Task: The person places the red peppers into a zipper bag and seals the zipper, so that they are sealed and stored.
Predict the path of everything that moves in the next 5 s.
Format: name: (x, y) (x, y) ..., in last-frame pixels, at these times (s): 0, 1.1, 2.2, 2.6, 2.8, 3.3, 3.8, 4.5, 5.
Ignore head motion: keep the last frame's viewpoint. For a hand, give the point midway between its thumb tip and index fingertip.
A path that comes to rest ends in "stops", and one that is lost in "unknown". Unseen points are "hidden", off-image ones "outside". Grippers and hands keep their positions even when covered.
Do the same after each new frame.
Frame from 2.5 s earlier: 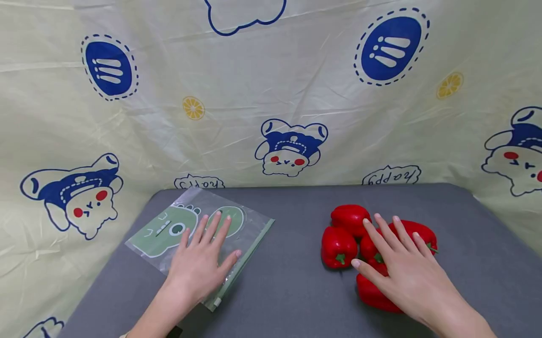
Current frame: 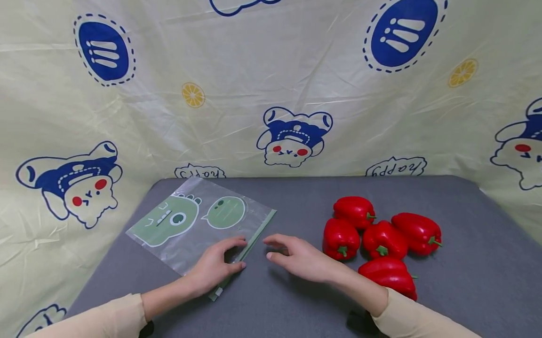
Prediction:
clear zipper bag with green cartoon print: (201, 231) (201, 229) (201, 224) (202, 222) (203, 219) (204, 214) (207, 210) (211, 211) (212, 208)
left hand: (258, 252) (249, 241) (250, 237) (245, 232) (240, 224) (229, 206) (227, 204) (224, 206) (222, 200)
right hand: (274, 247) (268, 246) (256, 226) stops

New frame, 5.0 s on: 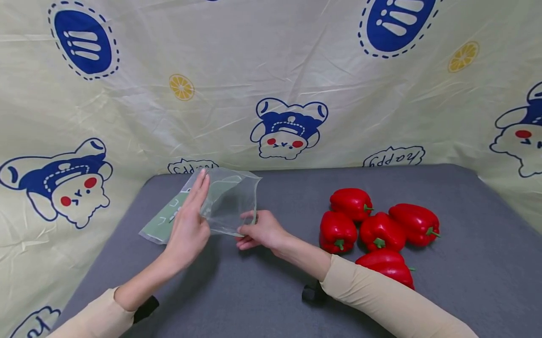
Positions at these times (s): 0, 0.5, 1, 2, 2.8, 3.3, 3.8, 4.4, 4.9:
red bell pepper: (386, 266) (386, 266) (386, 266) (386, 266) (386, 266) (386, 266) (386, 266) (386, 266) (384, 278)
left hand: (214, 197) (222, 199) (224, 199) (227, 201) (225, 207) (223, 210) stops
right hand: (249, 222) (252, 223) (255, 225) (258, 226) (268, 221) (285, 227) (342, 236) (383, 254) (394, 267)

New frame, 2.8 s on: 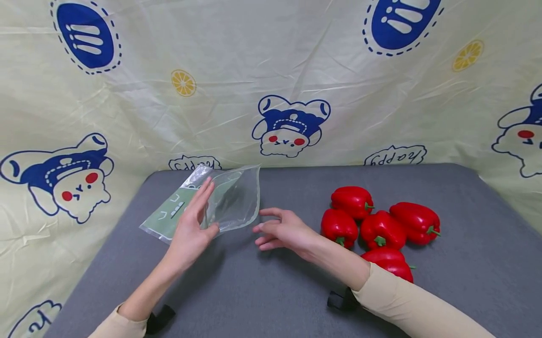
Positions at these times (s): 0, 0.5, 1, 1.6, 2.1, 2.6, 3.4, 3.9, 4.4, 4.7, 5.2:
red bell pepper: (388, 264) (388, 264) (388, 264) (388, 264) (386, 276) (383, 285) (347, 279) (307, 251) (282, 228) (268, 222) (250, 210)
right hand: (269, 219) (287, 224) (344, 234) (384, 253) (395, 266) (392, 279) (358, 269) (323, 242) (298, 221) (285, 215) (269, 207)

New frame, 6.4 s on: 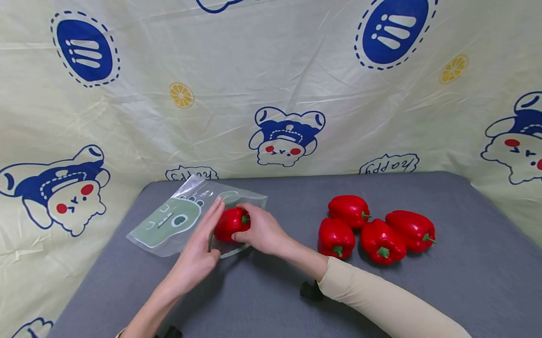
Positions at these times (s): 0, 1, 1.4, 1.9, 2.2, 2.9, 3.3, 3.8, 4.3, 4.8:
red bell pepper: (231, 225) (233, 212) (233, 213) (236, 211) (234, 210) stops
right hand: (245, 222) (247, 214) (243, 214) (247, 207) (246, 213) (262, 216) (280, 221) (319, 225) (331, 228) (330, 228)

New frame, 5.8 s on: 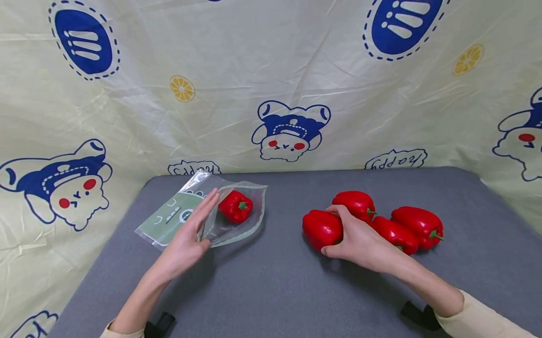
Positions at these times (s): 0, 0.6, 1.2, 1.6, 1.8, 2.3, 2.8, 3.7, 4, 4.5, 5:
red bell pepper: (323, 230) (286, 222) (250, 224) (235, 226) (230, 230) (225, 231) (224, 228) stops
left hand: (226, 217) (227, 219) (231, 219) (233, 219) (233, 220) (234, 221) (235, 222) (233, 222) stops
right hand: (333, 231) (298, 221) (265, 223) (251, 224) (244, 227) (237, 227) (236, 223) (230, 221) (232, 221) (235, 220) (246, 223)

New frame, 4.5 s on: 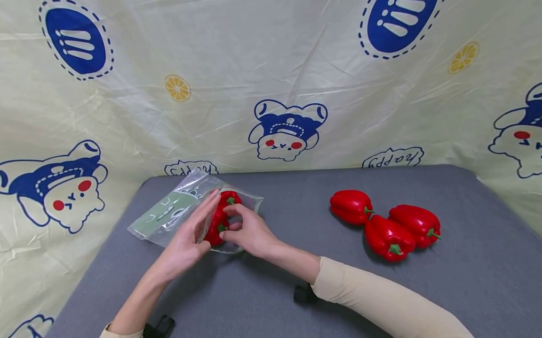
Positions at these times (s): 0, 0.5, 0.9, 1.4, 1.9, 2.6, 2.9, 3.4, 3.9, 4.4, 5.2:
red bell pepper: (351, 207) (351, 207) (351, 207) (351, 207) (351, 207) (350, 206) (351, 205) (332, 200) (310, 202) (290, 208) (241, 227)
red bell pepper: (390, 238) (390, 238) (390, 238) (390, 238) (390, 238) (390, 238) (390, 238) (377, 241) stops
right hand: (233, 221) (244, 223) (265, 226) (299, 221) (339, 198) (355, 198) (358, 202) (346, 199) (326, 202) (306, 206) (259, 224)

